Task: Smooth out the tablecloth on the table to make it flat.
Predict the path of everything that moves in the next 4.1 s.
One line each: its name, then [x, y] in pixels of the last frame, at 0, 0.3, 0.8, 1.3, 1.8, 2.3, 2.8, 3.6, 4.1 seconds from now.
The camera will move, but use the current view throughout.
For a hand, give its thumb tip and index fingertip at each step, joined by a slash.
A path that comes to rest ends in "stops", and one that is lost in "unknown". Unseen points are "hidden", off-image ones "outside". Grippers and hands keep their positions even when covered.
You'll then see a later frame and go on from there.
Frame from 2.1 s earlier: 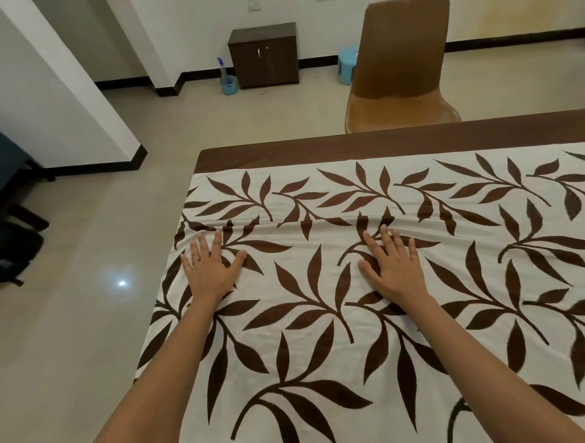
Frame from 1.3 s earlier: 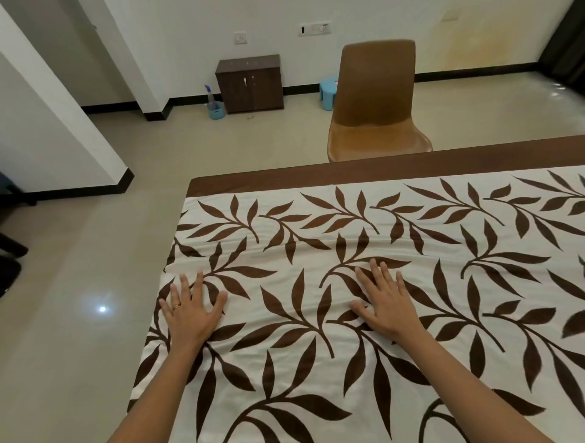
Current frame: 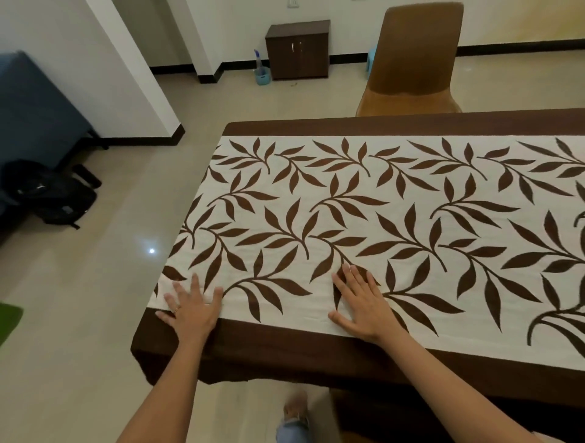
leaf-patterned tablecloth: [411, 228] [440, 230] [456, 229] [472, 234] [501, 227] [525, 223] [486, 207] [491, 201] [484, 206]
left hand: [219, 290]/[192, 279] [238, 315]/[204, 316] [385, 342]/[375, 311] [492, 334]/[473, 299] [527, 334]/[478, 295] outside/[561, 291] outside/[576, 226] outside/[570, 219] [566, 264]/[525, 237]
right hand: [331, 310]/[337, 269] [379, 332]/[380, 292] [462, 350]/[465, 314] [528, 353]/[533, 317] outside outside outside outside outside

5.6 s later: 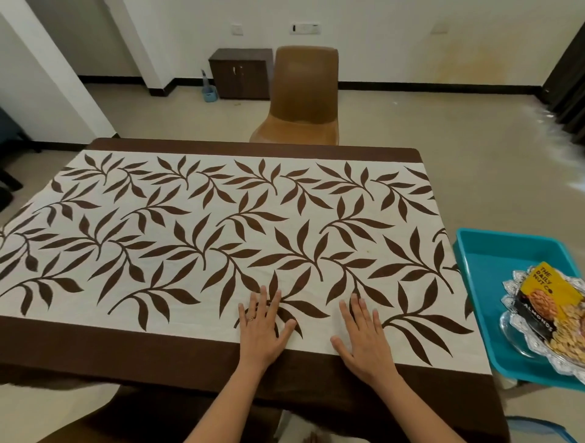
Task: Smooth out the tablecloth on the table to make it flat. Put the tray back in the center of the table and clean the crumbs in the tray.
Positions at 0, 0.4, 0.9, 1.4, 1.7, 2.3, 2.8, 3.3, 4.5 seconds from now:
leaf-patterned tablecloth: [224, 228] [227, 226] [223, 226] [215, 230] [217, 228] [224, 224] [258, 230] [246, 253] [246, 253]
ornate silver tray: [556, 324] [556, 324] [556, 324] [556, 324] [556, 324] [556, 324] [556, 324] [556, 324] outside
left hand: [291, 320]/[276, 290] [283, 323]/[264, 295] [273, 332]/[251, 304] [226, 337]/[199, 316] [236, 317]/[210, 298] [352, 310]/[345, 276] [391, 317]/[384, 288] [524, 311]/[513, 283] [518, 266]/[516, 262]
right hand: [334, 335]/[345, 300] [393, 341]/[415, 312] [357, 339]/[377, 304] [310, 333]/[318, 296] [305, 327]/[312, 293] [394, 320]/[412, 295] [475, 337]/[493, 319] outside outside

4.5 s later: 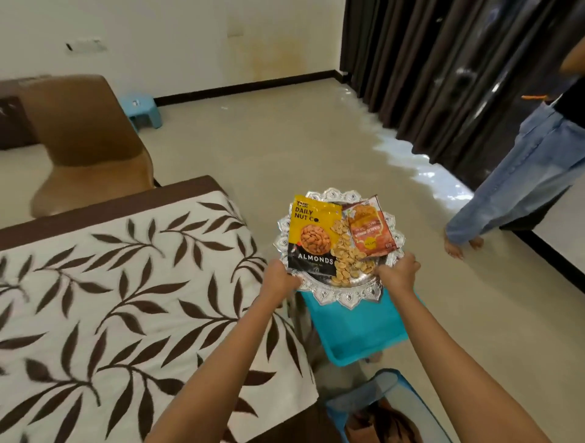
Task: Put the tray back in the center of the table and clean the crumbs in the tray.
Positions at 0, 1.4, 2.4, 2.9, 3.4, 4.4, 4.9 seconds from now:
ornate silver tray: [339, 247] outside outside stops
yellow almond packet: [314, 236] [314, 236] outside outside outside [63, 336] [30, 343]
orange snack packet: [368, 228] [368, 228] outside outside outside [92, 316] [34, 333]
left hand: [297, 283]/[296, 279] outside outside outside outside [60, 360]/[56, 342] outside
right hand: [376, 271]/[400, 258] outside outside outside [7, 292]/[35, 266] [112, 315]/[125, 287] outside

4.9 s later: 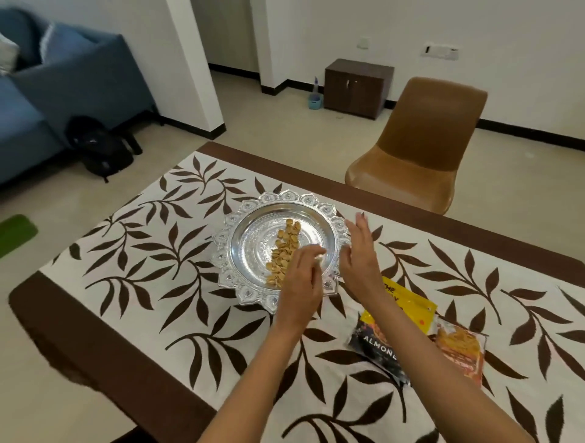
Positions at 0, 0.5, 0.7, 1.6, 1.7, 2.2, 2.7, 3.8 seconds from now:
larger handful of tan crumbs: [283, 253] [280, 272] [275, 271] [257, 242] [256, 242] [249, 247] [245, 246] [268, 252]
left hand: [312, 259]/[318, 247] [245, 252]/[249, 233] [246, 252]/[248, 234] [253, 225]/[267, 218] [257, 230]/[267, 225] [243, 233]/[254, 223] [236, 232]/[247, 221] [256, 235]/[269, 227]
right hand: [340, 243]/[340, 220] [261, 248]/[271, 228] [259, 267]/[262, 247] [259, 224]/[253, 237] [258, 225]/[247, 232] [269, 257]/[285, 247] [275, 254]/[274, 246] [271, 226]/[265, 230]

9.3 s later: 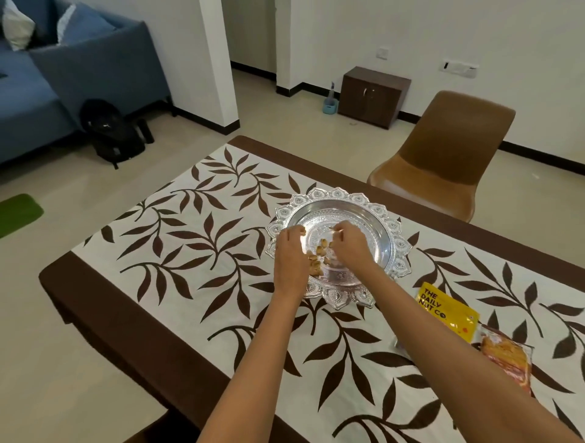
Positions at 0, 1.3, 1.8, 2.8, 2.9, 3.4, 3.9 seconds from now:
smaller handful of tan crumbs: [316, 258] hidden [315, 236] [298, 239] stops
left hand: [295, 252]/[304, 229] [293, 221]/[303, 213] [310, 222]/[325, 215] [291, 221]/[307, 216] stops
right hand: [337, 232]/[335, 229] [326, 218]/[325, 229] [323, 214]/[312, 215] [333, 267]/[346, 240] [321, 271]/[328, 245] [314, 279]/[308, 277] [335, 286]/[327, 287]

